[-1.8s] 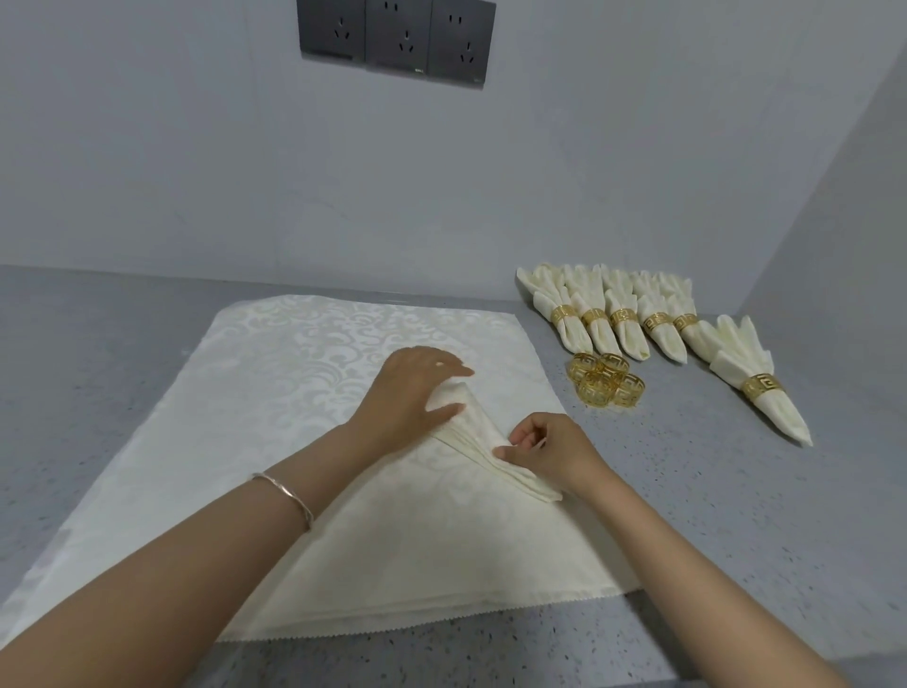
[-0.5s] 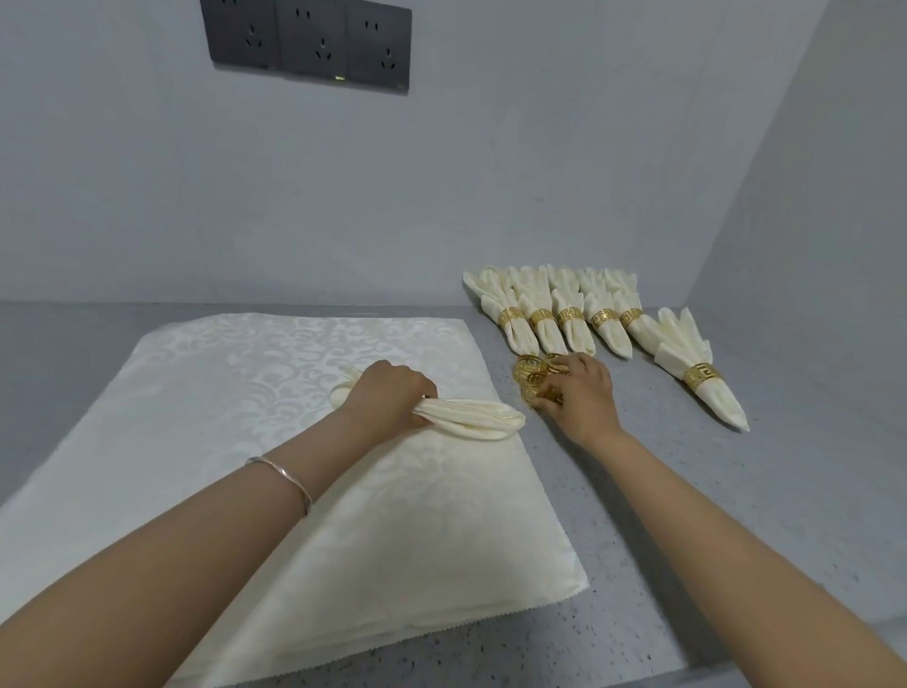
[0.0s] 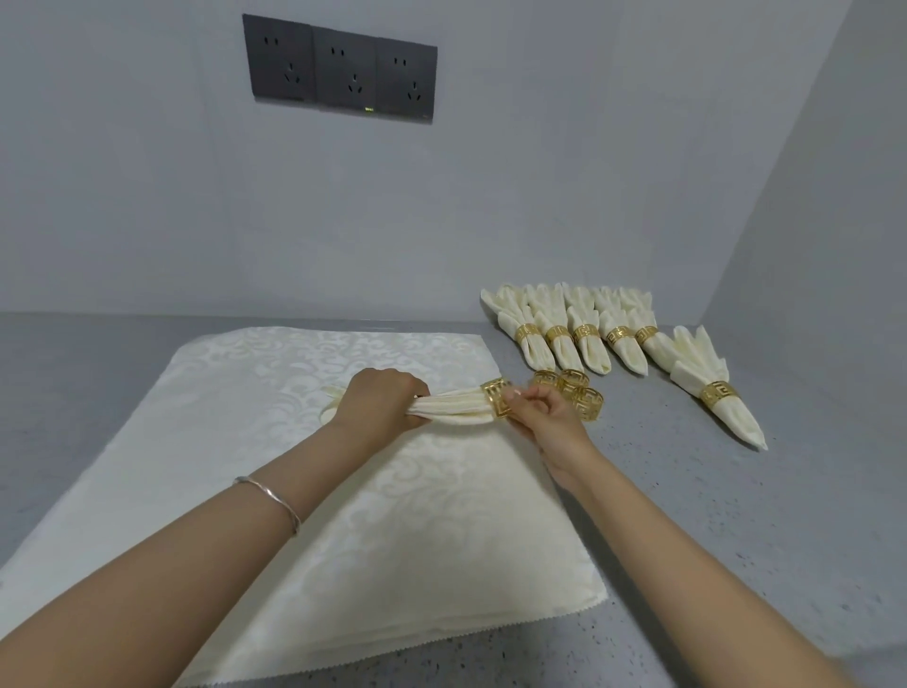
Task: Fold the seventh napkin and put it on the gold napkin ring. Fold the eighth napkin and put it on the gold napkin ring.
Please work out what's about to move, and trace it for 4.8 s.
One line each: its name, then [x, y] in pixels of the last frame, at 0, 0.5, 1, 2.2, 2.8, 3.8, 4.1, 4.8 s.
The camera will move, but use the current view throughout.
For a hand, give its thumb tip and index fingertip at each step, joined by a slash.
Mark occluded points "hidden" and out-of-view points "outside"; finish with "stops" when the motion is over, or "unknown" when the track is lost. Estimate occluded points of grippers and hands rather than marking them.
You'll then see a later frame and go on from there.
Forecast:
cream cloth napkin: [437, 406] [431, 426] [447, 428] [496, 396] [611, 406] [679, 379] stops
gold napkin ring: [497, 399] [435, 426] [422, 427] [495, 403] [616, 418] [688, 395] stops
left hand: [430, 401]/[427, 396] [427, 460]/[431, 392] [427, 444]/[429, 412] [486, 354]/[473, 344] [596, 371]/[592, 370] [598, 406]/[561, 364] [569, 440]/[528, 382] [362, 632]/[375, 523]
right hand: [502, 394]/[513, 393] [474, 419]/[473, 416] [485, 426]/[484, 426] [495, 376]/[509, 383] [635, 385]/[631, 405] [675, 387]/[715, 384] [589, 410]/[613, 382] [423, 621]/[416, 576]

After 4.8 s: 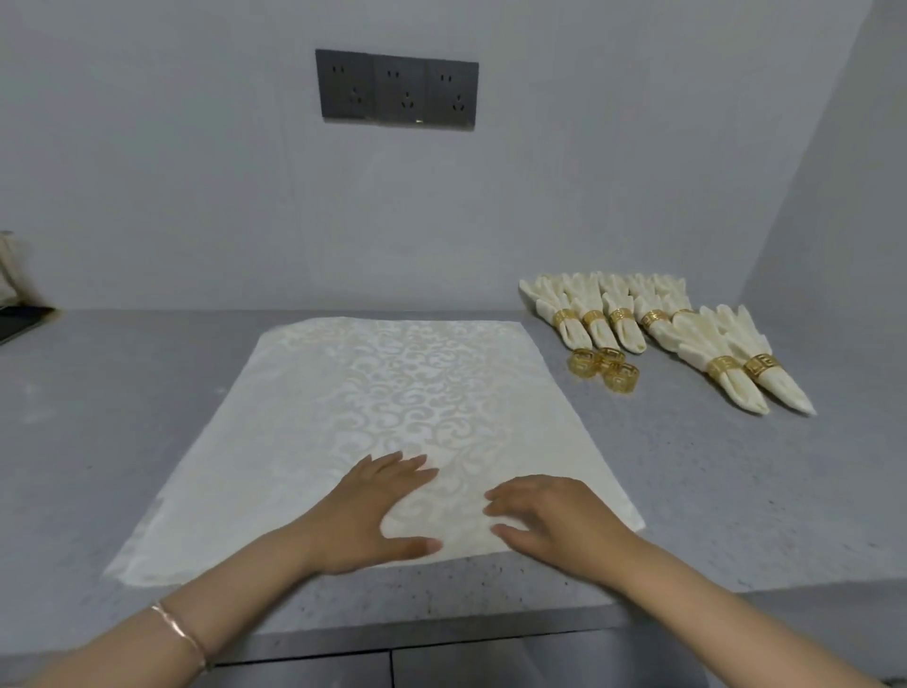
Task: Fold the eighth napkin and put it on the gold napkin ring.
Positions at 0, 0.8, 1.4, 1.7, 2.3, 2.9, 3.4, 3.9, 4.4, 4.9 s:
cream cloth napkin: [390, 426] [405, 411] [441, 464] [441, 449] [437, 440] [431, 433] [419, 425] stops
left hand: [438, 542]/[441, 465] [364, 492]/[385, 473] [325, 492]/[315, 491] [319, 386]/[303, 396] [318, 352]/[317, 356] [372, 374]/[372, 359] [391, 409]/[387, 380] [322, 410]/[304, 384] [305, 409]/[279, 385] [302, 409]/[276, 384]
right hand: [487, 532]/[477, 507] [513, 485]/[513, 485] [570, 500]/[577, 511] [523, 399]/[559, 396] [511, 355]/[519, 358] [460, 366]/[461, 347] [403, 408]/[403, 386] [508, 410]/[524, 385] [508, 403]/[527, 381] [354, 365]/[381, 344]

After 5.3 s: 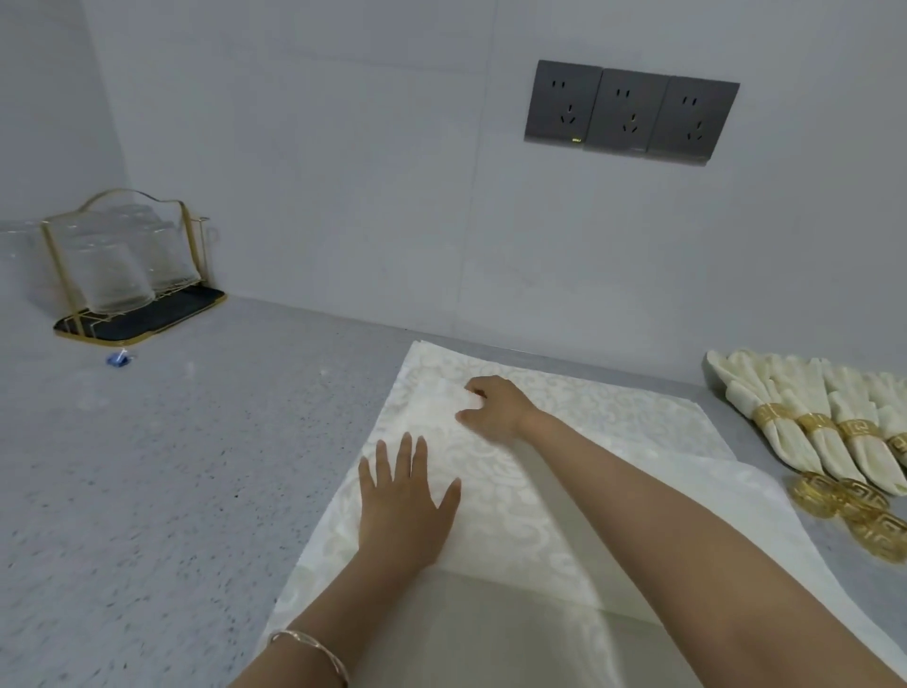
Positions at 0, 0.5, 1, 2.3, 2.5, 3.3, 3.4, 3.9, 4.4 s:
cream cloth napkin: [546, 504] [573, 521] [612, 536] [623, 532] [623, 532] [623, 532] [623, 532] [638, 534] [606, 542]
left hand: [456, 471]/[415, 428] [403, 463]/[377, 428] [446, 522]/[444, 472] [514, 497]/[496, 450] [515, 495]/[497, 447] [589, 525]/[558, 469] [595, 528]/[560, 469] [599, 531]/[575, 474] [588, 521]/[586, 481]
right hand: [459, 414]/[463, 408] [491, 446]/[502, 456] [566, 558]/[545, 541] [521, 482]/[506, 449] [539, 471]/[531, 436] [673, 477]/[683, 448] [676, 476]/[690, 450] [768, 463]/[773, 465] [626, 575]/[603, 550]

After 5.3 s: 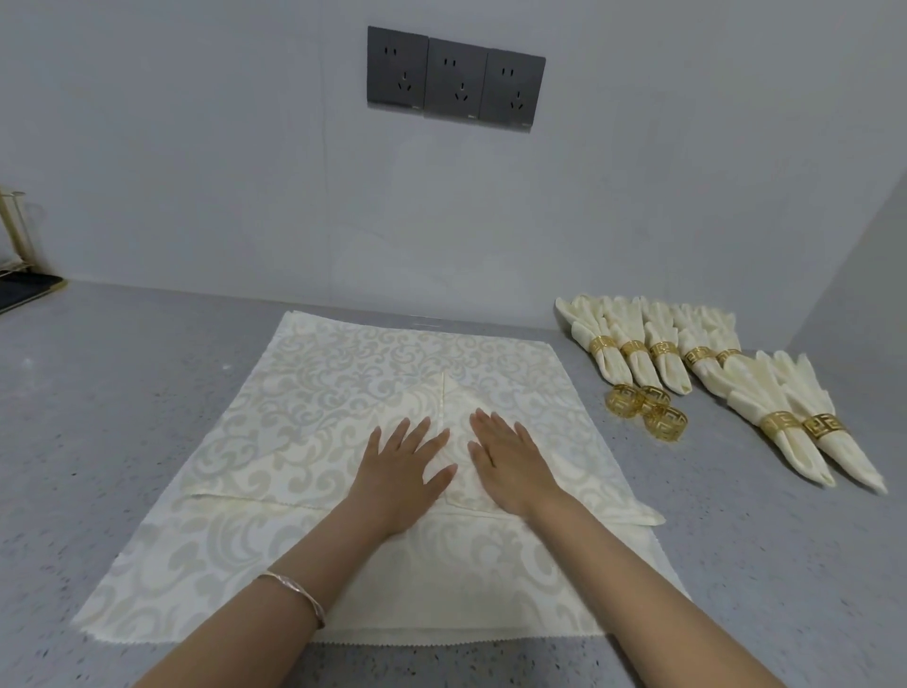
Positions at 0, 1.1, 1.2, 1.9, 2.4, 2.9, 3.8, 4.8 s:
cream cloth napkin: [442, 451] [442, 451] [442, 451] [440, 435] [422, 445] [421, 445] [421, 445] [443, 448]
left hand: [451, 462]/[447, 422] [457, 487]/[445, 437] [457, 489]/[452, 442] [465, 480]/[448, 486] [458, 474]/[458, 418] [452, 474]/[453, 431] [433, 414]/[438, 412] [382, 467]/[398, 465]
right hand: [473, 441]/[474, 412] [547, 526]/[528, 480] [553, 520]/[529, 480] [485, 359]/[493, 350] [459, 396]/[466, 385] [483, 476]/[462, 442] [432, 516]/[416, 491] [490, 498]/[506, 507]

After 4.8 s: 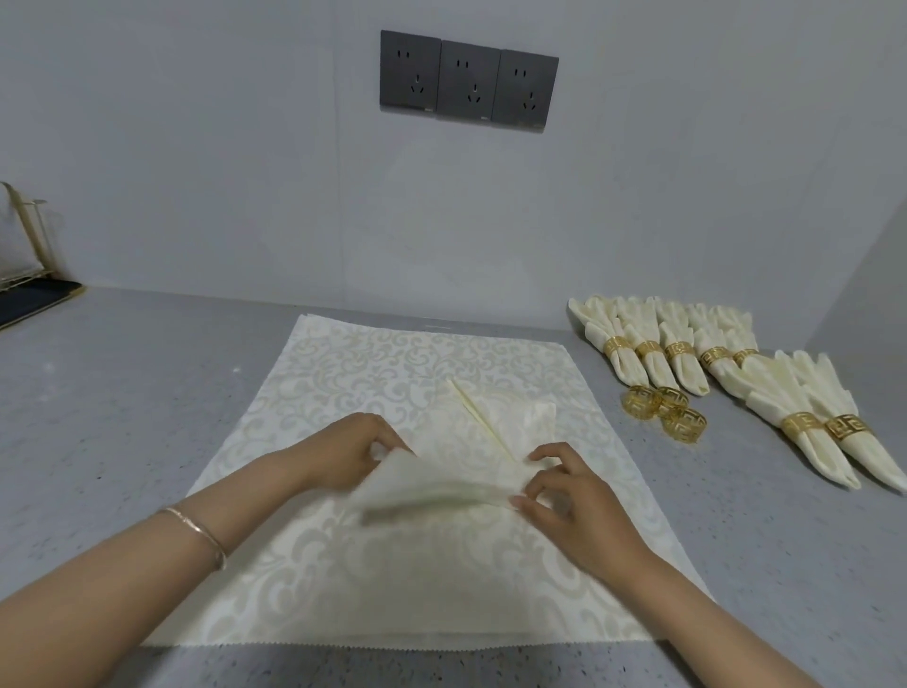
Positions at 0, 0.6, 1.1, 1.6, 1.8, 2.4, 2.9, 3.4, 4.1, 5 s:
cream cloth napkin: [461, 451] [488, 444] [491, 475] [490, 467] [490, 468] [489, 469] [491, 467] [481, 457] [482, 476] [525, 508]
left hand: [400, 470]/[416, 468] [428, 429]/[398, 426] [459, 410]/[455, 415] [491, 482]/[453, 429] [477, 484]/[458, 433] [476, 488]/[472, 439] [473, 494]/[472, 439] [476, 484]/[477, 444] [443, 413]/[429, 424] [506, 471]/[516, 432]
right hand: [510, 501]/[526, 511] [529, 404]/[530, 389] [538, 447]/[550, 429] [533, 425]/[542, 412] [527, 423]/[526, 404] [506, 434]/[500, 404] [563, 507]/[536, 475] [526, 450]/[552, 465] [526, 448]/[541, 442] [566, 482]/[538, 464]

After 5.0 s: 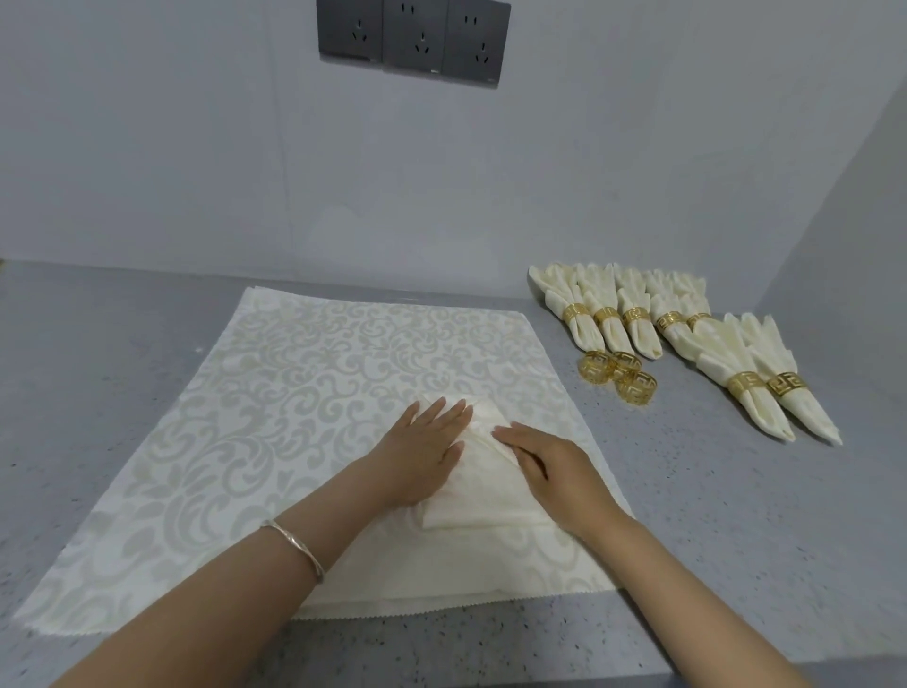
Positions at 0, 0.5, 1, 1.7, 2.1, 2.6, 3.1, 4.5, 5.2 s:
cream cloth napkin: [479, 475] [487, 472] [477, 467] [486, 456] [475, 444] [496, 401] [498, 450] [504, 444] [551, 412]
left hand: [459, 440]/[470, 401] [468, 452]/[464, 392] [442, 513]/[459, 470] [456, 440]/[490, 416] [452, 439]/[478, 417] [470, 431]/[467, 339] [486, 480]/[493, 424] [495, 414]/[500, 392] [539, 413]/[530, 403]
right hand: [518, 448]/[492, 432] [521, 523]/[509, 482] [517, 520]/[526, 501] [517, 473]/[502, 441] [497, 474]/[484, 425] [502, 412]/[507, 416] [512, 436]/[508, 451] [516, 453]/[533, 441] [625, 384]/[637, 379]

